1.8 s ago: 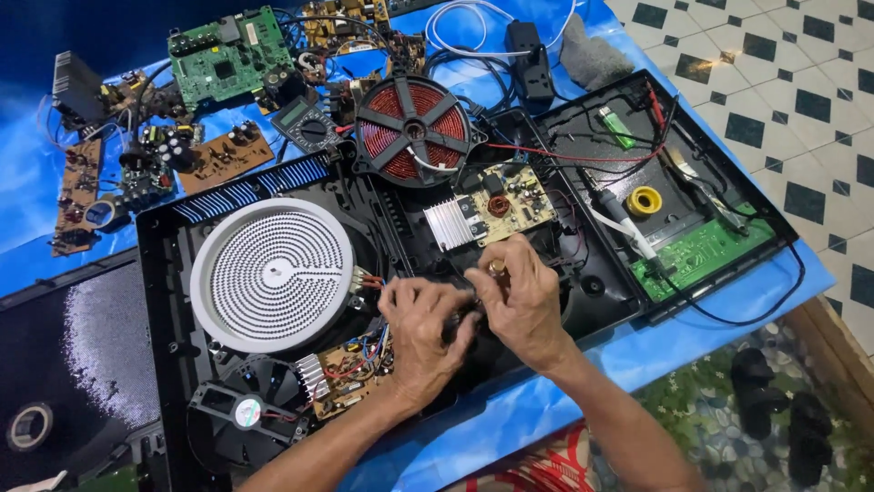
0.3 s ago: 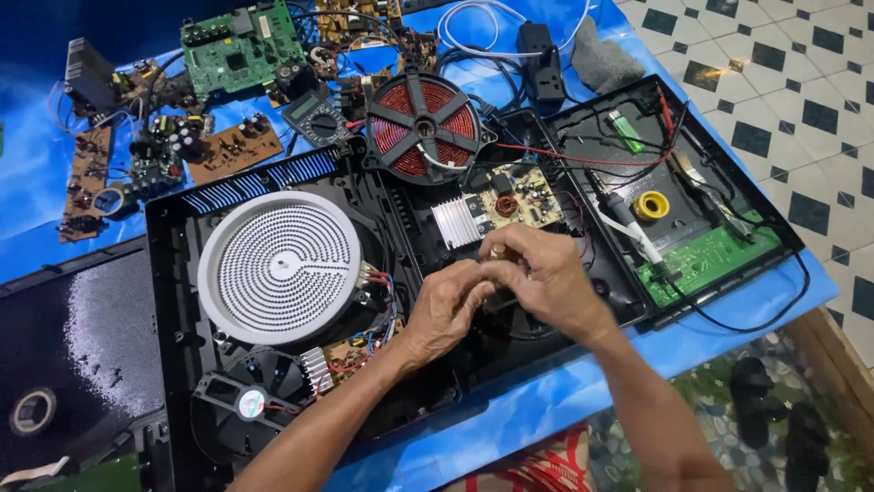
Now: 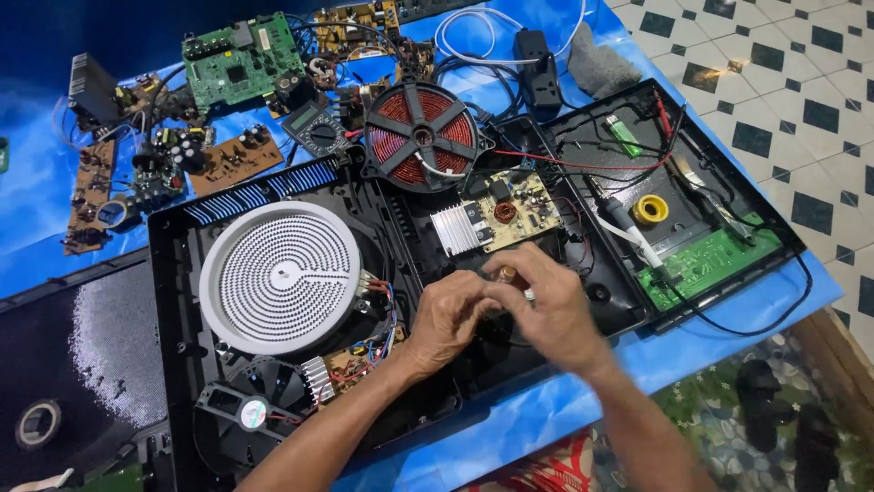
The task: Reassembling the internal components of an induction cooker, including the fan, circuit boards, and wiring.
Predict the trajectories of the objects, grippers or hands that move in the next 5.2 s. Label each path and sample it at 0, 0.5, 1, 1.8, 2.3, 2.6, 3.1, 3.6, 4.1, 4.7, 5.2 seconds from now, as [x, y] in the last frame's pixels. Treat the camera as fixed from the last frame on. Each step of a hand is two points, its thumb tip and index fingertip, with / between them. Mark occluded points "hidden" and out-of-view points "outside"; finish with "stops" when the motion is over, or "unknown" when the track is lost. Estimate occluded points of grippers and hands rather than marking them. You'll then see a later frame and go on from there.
metal screwdriver with brass-colored cap: [504, 277] [501, 284] [505, 269] [509, 302] [512, 293] [508, 287] [512, 307] [518, 317] [515, 289] [669, 341] [694, 310]
left hand: [503, 293]/[497, 296] [503, 297]/[494, 308] [499, 295]/[490, 304] [496, 303]/[498, 308] [496, 303]/[493, 313] [489, 304]/[483, 312] [490, 307]/[497, 308] [489, 322]/[488, 320] [479, 304]/[494, 295] [490, 329]/[488, 316] [493, 326]/[492, 311]
right hand: [487, 283]/[490, 268] [478, 289]/[488, 274] [486, 281]/[498, 265] [486, 311]/[501, 292] [485, 295]/[500, 283] [486, 304]/[481, 290] [489, 320]/[486, 301] [488, 316]/[496, 302] [488, 295]/[497, 287] [681, 329]/[681, 333] [713, 297]/[710, 301]

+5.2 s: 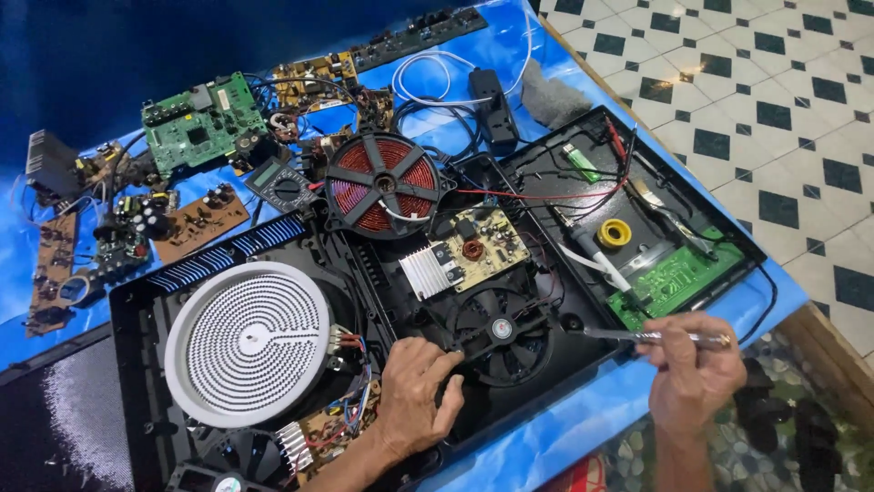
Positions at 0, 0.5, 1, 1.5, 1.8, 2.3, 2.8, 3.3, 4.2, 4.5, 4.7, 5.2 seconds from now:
metal screwdriver with brass-colored cap: [655, 338] [660, 204] [545, 166] [528, 169] [535, 163] [580, 236] [585, 318] [563, 322] [526, 278] [524, 265] [555, 281] [554, 286]
left hand: [460, 376]/[459, 359] [456, 371]/[461, 355] [459, 363]/[464, 351] [463, 371]/[469, 353] [463, 372]/[467, 355] [475, 360]/[483, 335] [524, 331]/[526, 311] [521, 334]/[527, 310] [515, 336]/[529, 306] [518, 335]/[526, 291] stops
right hand: [671, 323]/[668, 326] [633, 194]/[634, 194] [543, 174]/[547, 171] [545, 177]/[544, 177] [545, 172]/[548, 171] [575, 246]/[583, 253] [582, 326]/[571, 305] [568, 330]/[552, 302] [532, 290]/[531, 285] [531, 280]/[530, 277] [554, 297]/[563, 302] [542, 299]/[552, 305]

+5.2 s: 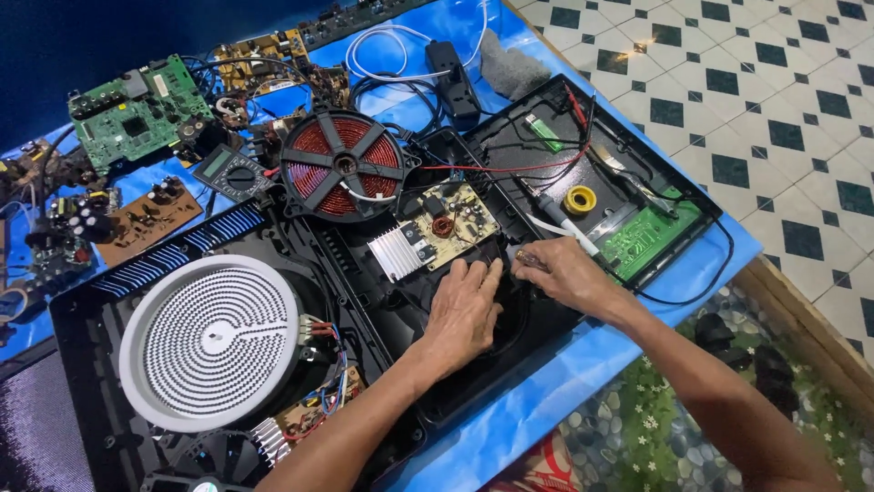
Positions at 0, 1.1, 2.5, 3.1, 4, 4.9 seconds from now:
metal screwdriver with brass-colored cap: [526, 257] [573, 257] [570, 278] [568, 277] [556, 276] [540, 308]
left hand: [497, 310]/[500, 262] [504, 302]/[502, 269] [519, 276]/[510, 273] [516, 291]/[507, 276] [513, 300]/[504, 262] [506, 306]/[493, 295]
right hand: [515, 272]/[525, 277] [547, 270]/[553, 272] [550, 283]/[552, 283] [546, 283]/[551, 283] [544, 288]/[536, 277] [552, 315]/[521, 280]

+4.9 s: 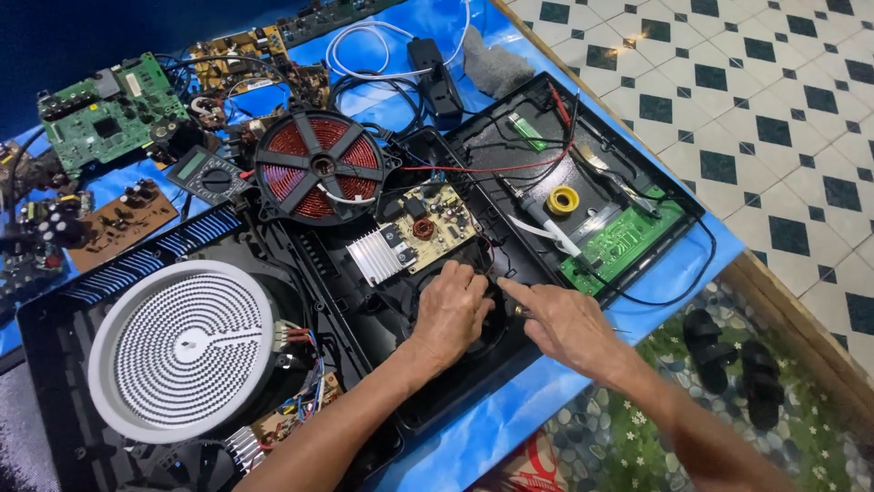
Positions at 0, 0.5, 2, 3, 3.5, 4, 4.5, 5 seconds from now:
metal screwdriver with brass-colored cap: [522, 310] [538, 263] [499, 280] hidden hidden hidden [516, 261] [512, 276]
left hand: [489, 308]/[475, 297] [487, 305]/[478, 299] [486, 308]/[482, 302] [498, 296]/[501, 296] [513, 286]/[509, 285] [481, 295]/[481, 296] [483, 306]/[482, 307] [478, 316]/[482, 305]
right hand: [533, 317]/[502, 282] [519, 278]/[510, 248] [513, 280]/[516, 280] [537, 269]/[523, 257] unknown

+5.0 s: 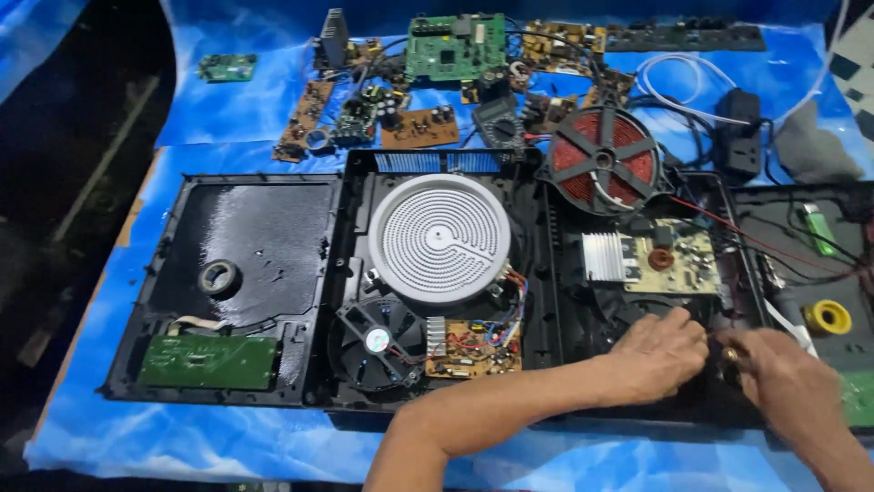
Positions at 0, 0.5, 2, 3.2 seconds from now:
metal screwdriver with brass-colored cap: [731, 355] [726, 350] [825, 354] [829, 336]
left hand: [680, 367]/[690, 360] [679, 362]/[681, 342] stops
right hand: [738, 375]/[727, 341] [740, 355]/[742, 350] [802, 343]/[795, 336] [805, 327]/[858, 311]

